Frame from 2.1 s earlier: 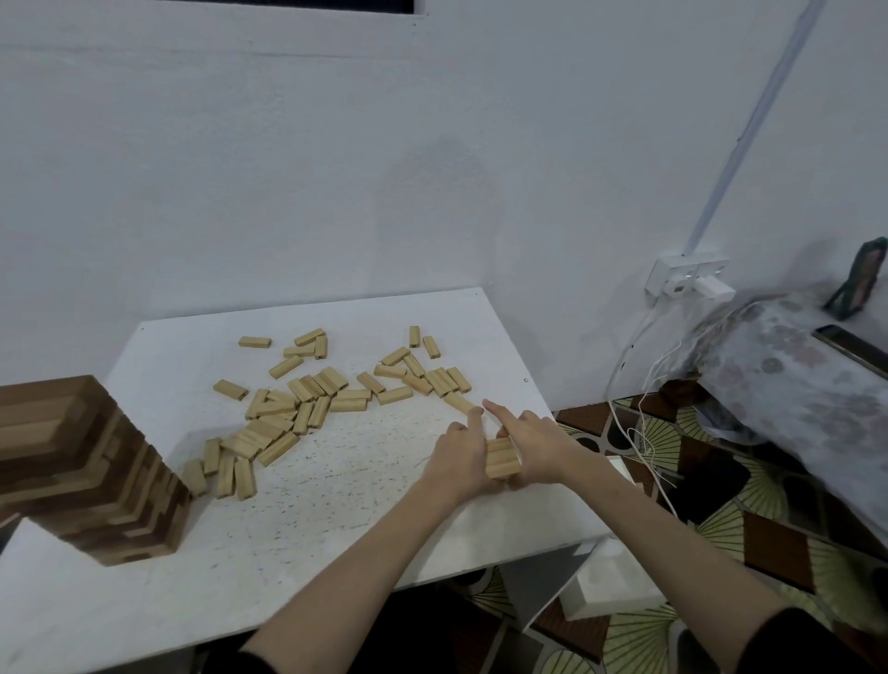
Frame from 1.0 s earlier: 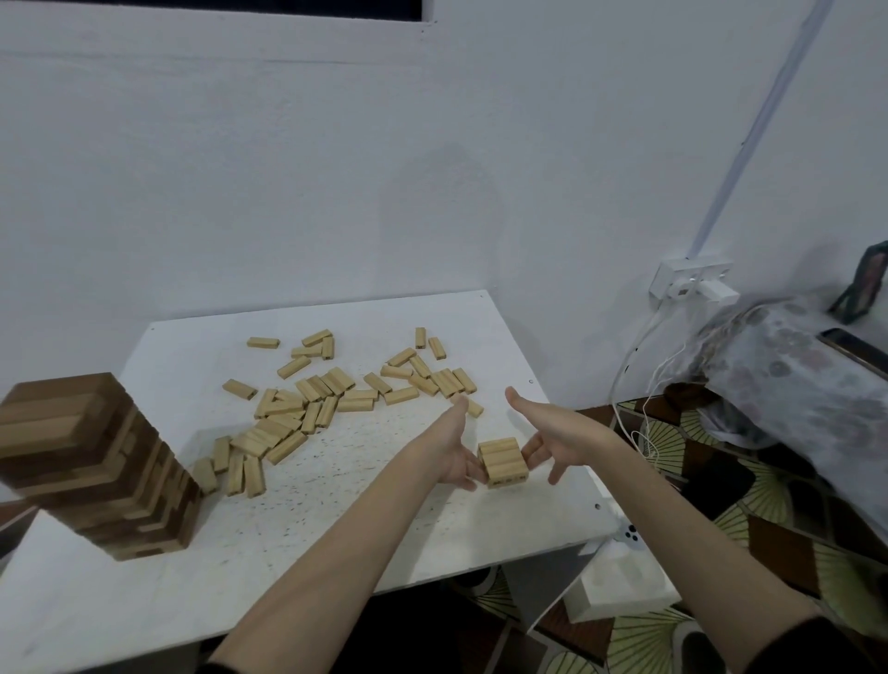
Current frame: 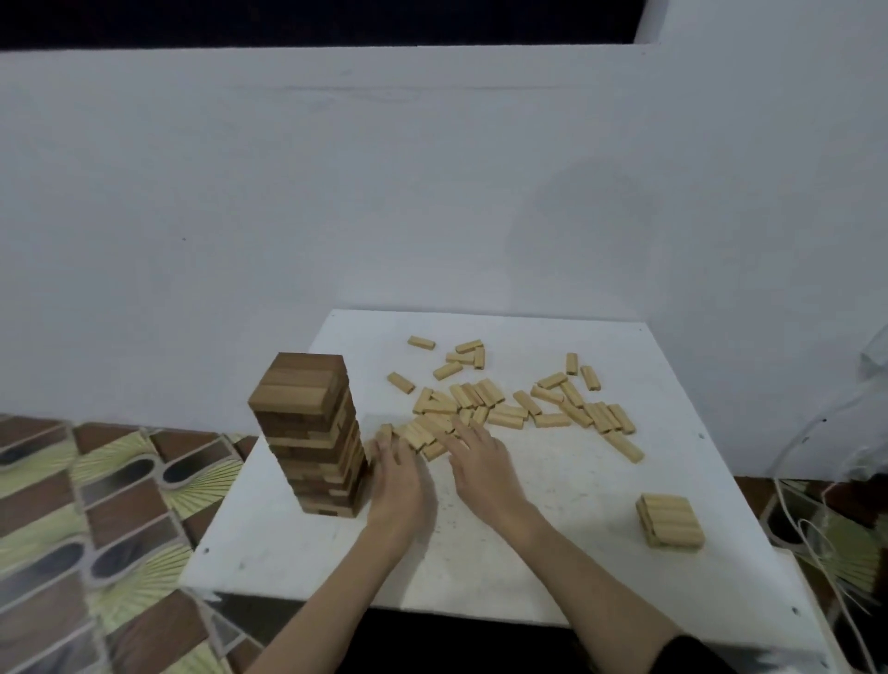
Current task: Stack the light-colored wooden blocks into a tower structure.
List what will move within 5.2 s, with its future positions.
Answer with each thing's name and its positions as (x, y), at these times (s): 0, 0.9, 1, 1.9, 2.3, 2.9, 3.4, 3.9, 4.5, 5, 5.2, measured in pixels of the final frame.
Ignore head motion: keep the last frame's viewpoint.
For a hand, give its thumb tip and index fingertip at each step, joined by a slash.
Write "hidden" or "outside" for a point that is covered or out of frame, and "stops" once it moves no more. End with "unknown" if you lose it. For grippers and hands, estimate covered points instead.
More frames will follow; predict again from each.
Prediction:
row of three light wooden blocks: (435, 472) (475, 490) (477, 491) (483, 499) (484, 500) (485, 498) (506, 493) (628, 487) (675, 510) stops
left hand: (403, 467)/(390, 433) (453, 485)/(454, 443) (456, 483)/(453, 446) (481, 526)/(471, 457) (486, 527)/(476, 455) (494, 525)/(476, 450) (516, 518)/(493, 439) (644, 518)/(611, 430) (707, 539)/(657, 451) (700, 548)/(652, 453) (677, 553)/(641, 454)
right hand: (456, 453)/(436, 423) (473, 511)/(496, 451) (464, 517)/(485, 445) (494, 528)/(493, 448) (492, 527)/(493, 445) (487, 526)/(489, 445) (502, 521)/(502, 439) (620, 518)/(624, 431) (678, 533)/(671, 453) (677, 538)/(669, 453) (689, 552)/(669, 455)

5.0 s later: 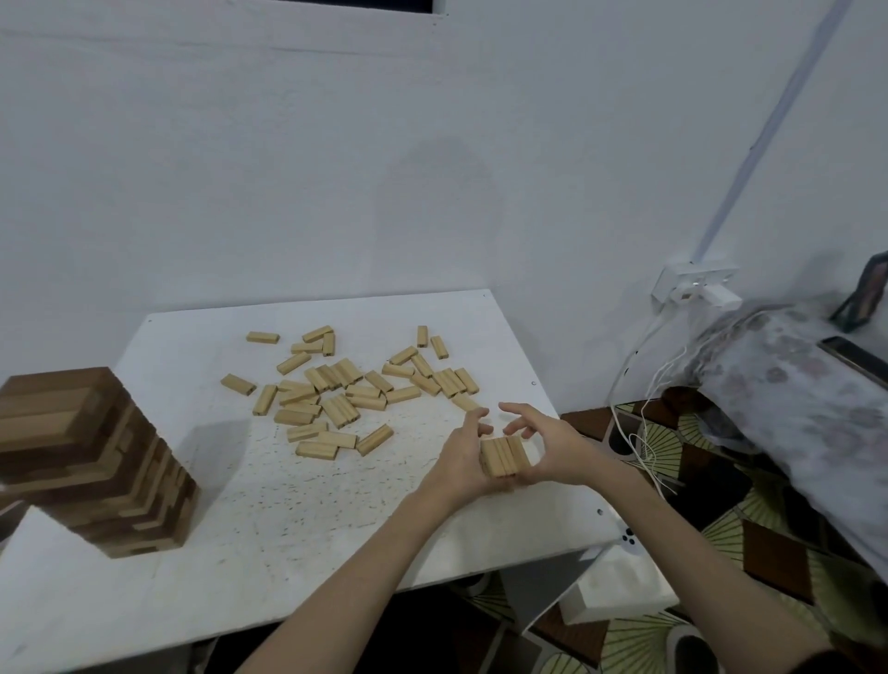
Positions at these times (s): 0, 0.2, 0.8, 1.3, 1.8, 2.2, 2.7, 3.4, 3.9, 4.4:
row of three light wooden blocks: (337, 442) (337, 442) (337, 442) (337, 442) (337, 442) (348, 442) (347, 445) (343, 455) (355, 448) (360, 446)
left hand: (525, 483)/(486, 408) (510, 492)/(479, 411) (522, 485)/(482, 407) (519, 485)/(483, 409) (399, 426)/(398, 407) (327, 447)/(339, 413) (340, 459)/(338, 425) (345, 476)/(332, 422) (349, 473)/(335, 425) (353, 465)/(337, 427)
right hand: (510, 479)/(501, 405) (521, 488)/(501, 407) (509, 488)/(493, 407) (513, 487)/(494, 410) (462, 443)/(454, 397) (387, 445)/(374, 421) (376, 439)/(363, 422) (350, 483)/(364, 411) (375, 455)/(386, 414) (391, 453)/(388, 420)

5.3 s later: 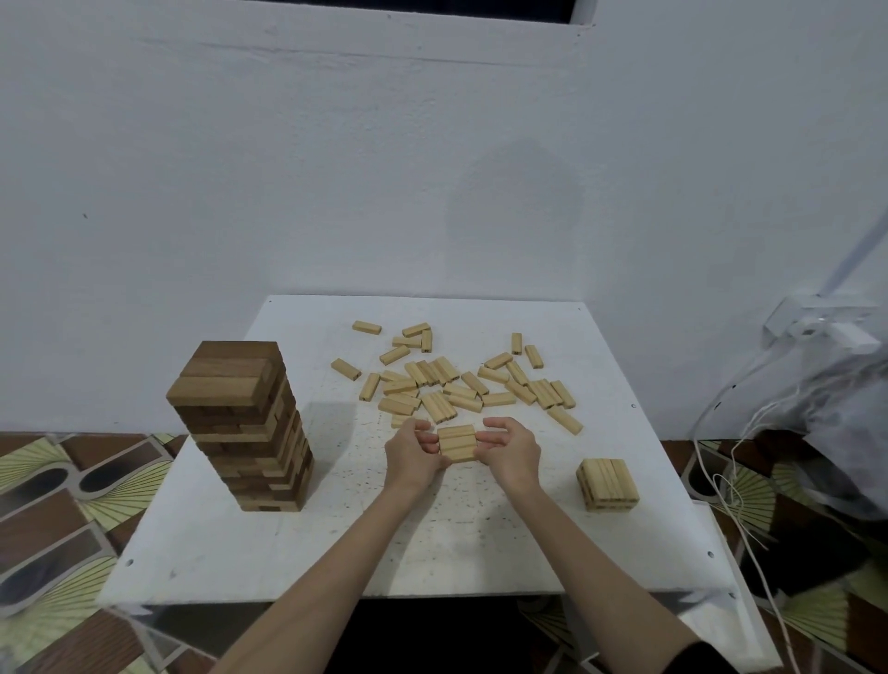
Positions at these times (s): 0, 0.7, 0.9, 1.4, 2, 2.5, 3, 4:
row of three light wooden blocks: (458, 443) (492, 429) (542, 427) (613, 465) (614, 473) stops
left hand: (451, 460)/(430, 429) (481, 443)/(460, 416) (524, 440)/(505, 416) (603, 484)/(574, 451) (605, 494)/(575, 456) (607, 472)/(559, 423) (622, 523)/(586, 429) (611, 437)/(555, 430)
right hand: (482, 453)/(484, 426) (509, 437)/(518, 410) (560, 435)/(569, 408) (626, 481)/(640, 451) (631, 487)/(642, 456) (654, 468)/(657, 436) (624, 516)/(606, 411) (629, 492)/(630, 412)

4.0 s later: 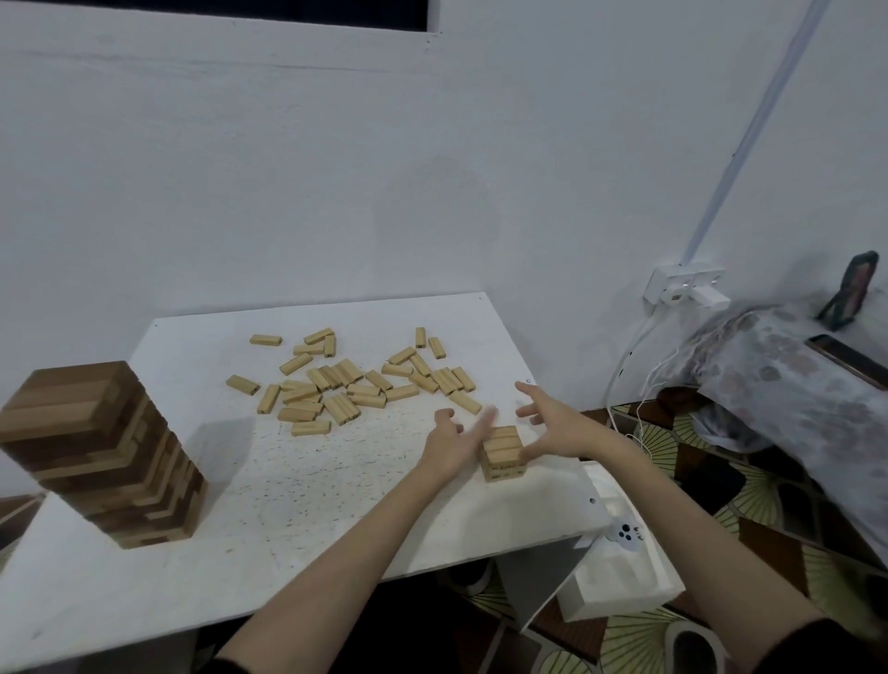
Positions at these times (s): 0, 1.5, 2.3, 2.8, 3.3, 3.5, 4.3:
left hand: (494, 410)/(452, 414) (462, 381)/(463, 422) (507, 473)/(480, 403) (505, 478)/(478, 406) (507, 482)/(477, 402) (482, 455)/(448, 398) (306, 443)/(317, 418)
right hand: (516, 458)/(516, 386) (516, 369)/(526, 400) (519, 475)/(493, 389) (516, 473)/(488, 393) (516, 478)/(487, 394) (491, 460)/(473, 382) (309, 438)/(328, 390)

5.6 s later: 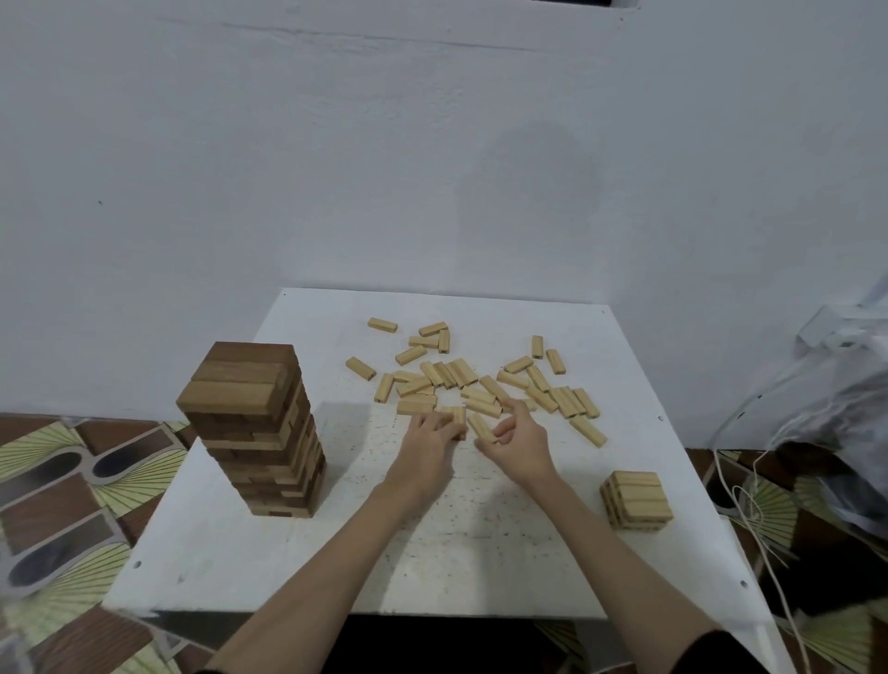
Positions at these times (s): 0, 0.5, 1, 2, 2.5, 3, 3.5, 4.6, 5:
row of three light wooden blocks: (463, 424) (461, 437) (455, 483) (465, 477) (578, 469) (656, 489) (648, 493) stops
left hand: (447, 440)/(464, 414) (432, 455)/(434, 415) (454, 507)/(437, 435) (471, 501)/(448, 424) (581, 490)/(555, 408) (681, 517)/(632, 425) (671, 522)/(629, 434) (670, 526)/(622, 432) (680, 528)/(627, 434)
right hand: (477, 436)/(500, 402) (477, 439)/(494, 407) (467, 517)/(472, 439) (468, 499)/(462, 423) (578, 494)/(570, 406) (658, 518)/(645, 427) (649, 516)/(639, 435) (652, 524)/(640, 432) (647, 524)/(639, 433)

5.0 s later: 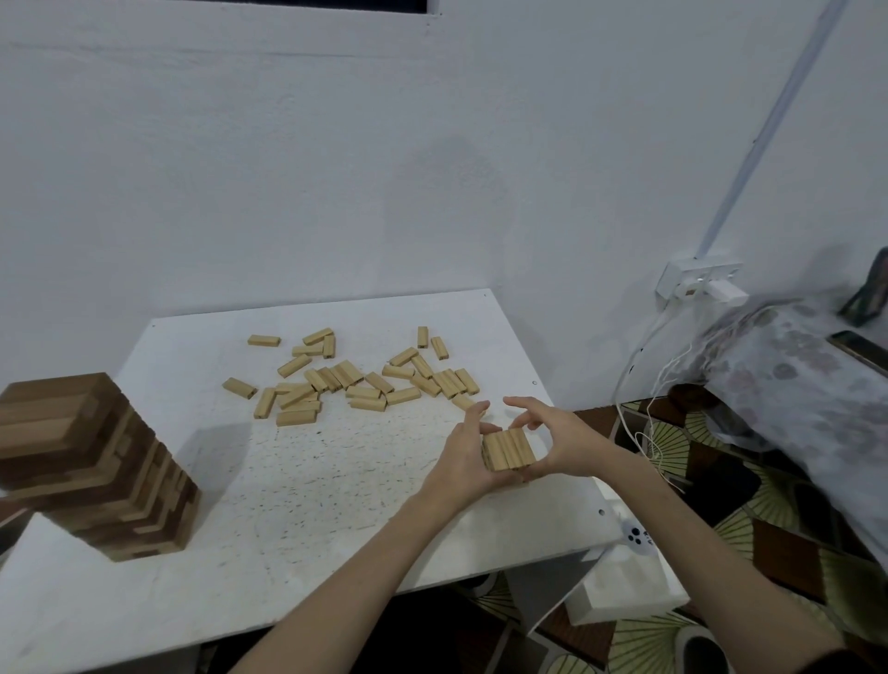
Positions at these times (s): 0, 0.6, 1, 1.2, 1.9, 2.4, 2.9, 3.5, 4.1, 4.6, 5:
row of three light wooden blocks: (368, 399) (368, 399) (368, 399) (368, 399) (368, 399) (368, 399) (382, 401) (368, 439) (338, 452) (344, 445) (343, 444)
left hand: (535, 475)/(490, 402) (491, 393)/(457, 406) (488, 386)/(479, 419) (486, 382)/(477, 416) (485, 387)/(481, 422) (453, 399)/(447, 410) (369, 408)/(373, 380) (361, 451)/(355, 410) (328, 479)/(304, 421) (328, 467)/(309, 423) (325, 463)/(308, 425)
right hand: (514, 478)/(503, 399) (536, 426)/(541, 384) (511, 382)/(520, 406) (511, 378)/(523, 403) (515, 381)/(526, 405) (487, 375)/(500, 376) (415, 408)/(407, 371) (392, 427)/(390, 397) (350, 475)/(362, 411) (369, 455)/(369, 415) (370, 450)/(368, 418)

